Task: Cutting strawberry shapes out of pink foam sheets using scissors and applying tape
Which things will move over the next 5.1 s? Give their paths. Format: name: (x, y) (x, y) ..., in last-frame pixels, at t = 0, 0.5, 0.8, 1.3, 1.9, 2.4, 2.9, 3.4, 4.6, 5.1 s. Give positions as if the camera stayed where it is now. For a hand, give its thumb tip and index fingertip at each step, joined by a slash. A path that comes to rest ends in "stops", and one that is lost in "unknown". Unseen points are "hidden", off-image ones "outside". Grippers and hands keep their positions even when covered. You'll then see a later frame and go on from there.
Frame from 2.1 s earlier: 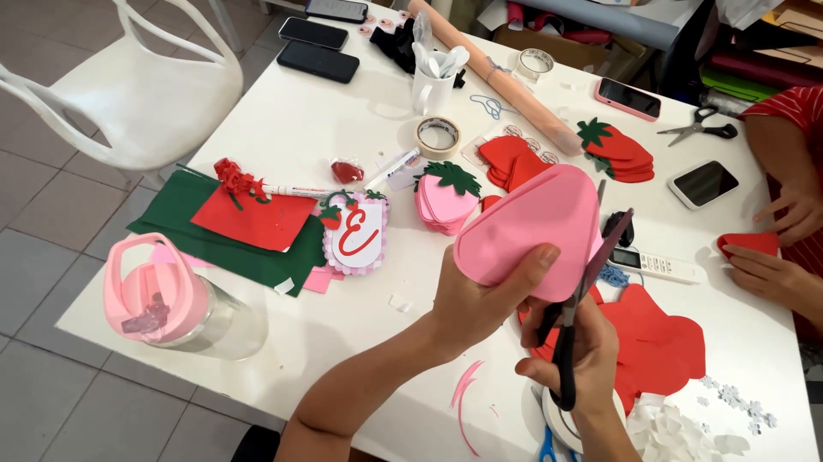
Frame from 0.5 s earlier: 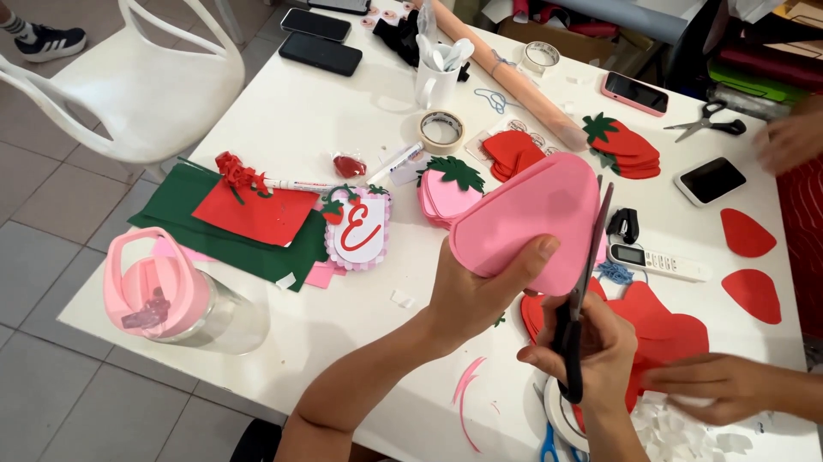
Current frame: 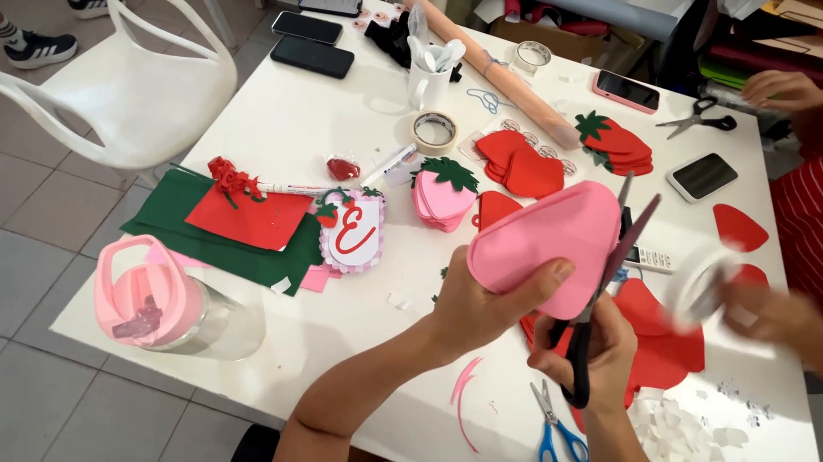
pink foam strawberry shapes held together: (550, 248) (557, 252) (553, 251) (551, 251) (575, 280) (568, 279) (553, 279) (528, 277) (563, 295) (607, 280)
large black-handled scissors: (589, 308) (597, 314) (597, 310) (599, 311) (620, 322) (622, 320) (617, 320) (607, 325) (649, 290) (716, 300)
left hand: (566, 269)/(538, 285) (570, 275)/(533, 293) (565, 274)/(543, 281) (565, 274)/(548, 271) (584, 307)/(537, 314) (575, 308)/(545, 308) (558, 304)/(525, 303) (531, 304)/(520, 288) (562, 283)/(495, 284) (586, 328)/(588, 273)
right hand: (532, 362)/(556, 310) (540, 367)/(566, 317) (538, 363)/(565, 313) (534, 366)/(569, 322) (563, 375)/(593, 293) (560, 376)/(586, 322) (557, 381)/(584, 322) (552, 383)/(577, 335) (593, 326)/(617, 301) (637, 296)/(673, 293)

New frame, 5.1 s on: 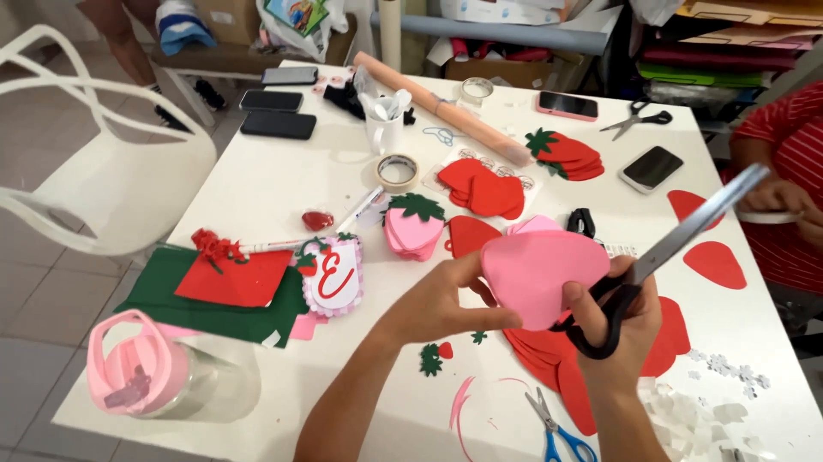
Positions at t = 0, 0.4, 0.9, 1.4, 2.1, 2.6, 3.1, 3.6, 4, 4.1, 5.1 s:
pink foam strawberry shapes held together: (540, 275) (532, 266) (453, 249) (465, 247) (479, 254) (472, 254) (459, 255) (451, 263) (465, 278) (467, 281) (453, 287)
large black-handled scissors: (635, 275) (628, 286) (536, 293) (529, 292) (541, 293) (546, 303) (547, 309) (548, 323) (545, 322) (547, 325) (555, 335)
left hand: (520, 319)/(524, 271) (519, 279)/(518, 279) (460, 258)/(415, 293) (468, 258)/(465, 281) (478, 263)/(475, 286) (472, 268)/(463, 295) (460, 272)/(453, 293) (448, 280)/(421, 304) (461, 298)/(442, 310) (461, 298)/(445, 307) (447, 306)/(426, 315)
right hand: (570, 284)/(602, 276) (554, 297)/(588, 293) (498, 368)/(509, 302) (491, 371)/(502, 303) (495, 363)/(513, 302) (503, 379)/(518, 308) (508, 391)/(526, 327) (511, 397)/(527, 334) (506, 398)/(520, 337) (505, 398)/(520, 338) (529, 411)/(538, 342)

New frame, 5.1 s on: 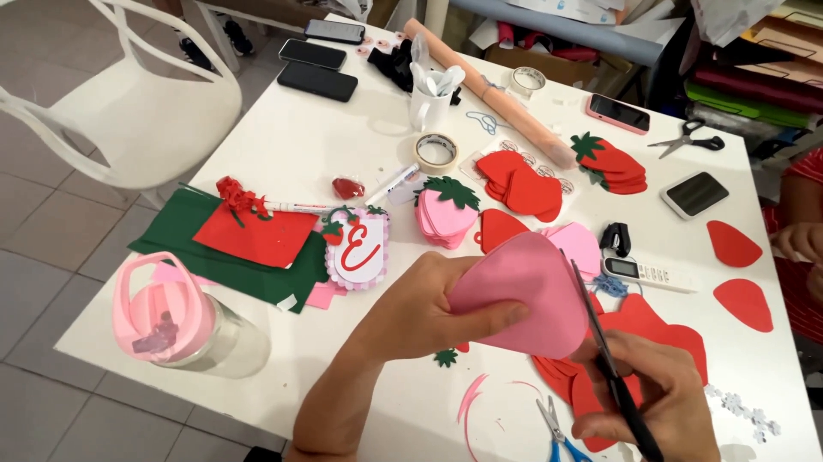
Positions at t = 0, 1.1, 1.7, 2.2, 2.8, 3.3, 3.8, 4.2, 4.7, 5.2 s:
pink foam strawberry shapes held together: (525, 295) (532, 317) (532, 316) (538, 337) (536, 337) (533, 335) (522, 302) (550, 340) (577, 303) (587, 269)
large black-handled scissors: (607, 359) (594, 351) (598, 350) (598, 351) (597, 351) (596, 348) (649, 318) (675, 327) (671, 312) (704, 317)
left hand: (518, 315)/(486, 319) (528, 332)/(499, 332) (526, 334)/(499, 333) (534, 351)/(507, 344) (529, 351)/(506, 343) (528, 348)/(502, 340) (517, 323)/(507, 311) (549, 361)/(541, 325) (575, 292)/(567, 247) (568, 276)/(564, 260)
right hand: (568, 434)/(583, 363) (552, 427)/(562, 357) (552, 425)/(568, 359) (558, 432)/(556, 336) (553, 429)/(560, 341) (551, 425)/(560, 353) (581, 379)/(600, 314) (592, 351)/(622, 318) (601, 333)/(642, 284) (627, 326)/(665, 290)

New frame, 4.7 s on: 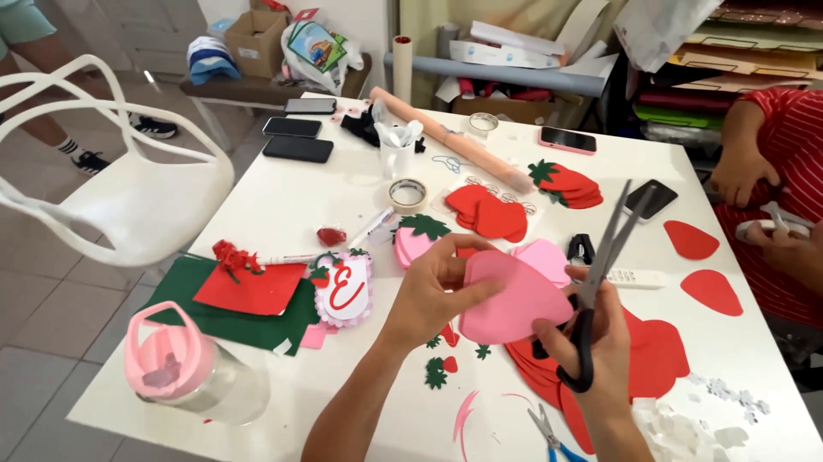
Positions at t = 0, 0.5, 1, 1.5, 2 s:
pink foam strawberry shapes held together: (511, 296) (510, 266) (513, 274) (486, 255) (449, 247)
large black-handled scissors: (589, 293) (609, 290) (585, 291) (572, 292) (504, 316)
left hand: (499, 285)/(493, 251) (489, 272)/(490, 262) (496, 278)/(487, 241) (499, 275)/(492, 249) (467, 264)/(468, 255)
right hand: (536, 320)/(566, 274) (551, 308)/(579, 275) (537, 313)/(558, 276) (524, 327)/(544, 290) (465, 378)/(476, 325)

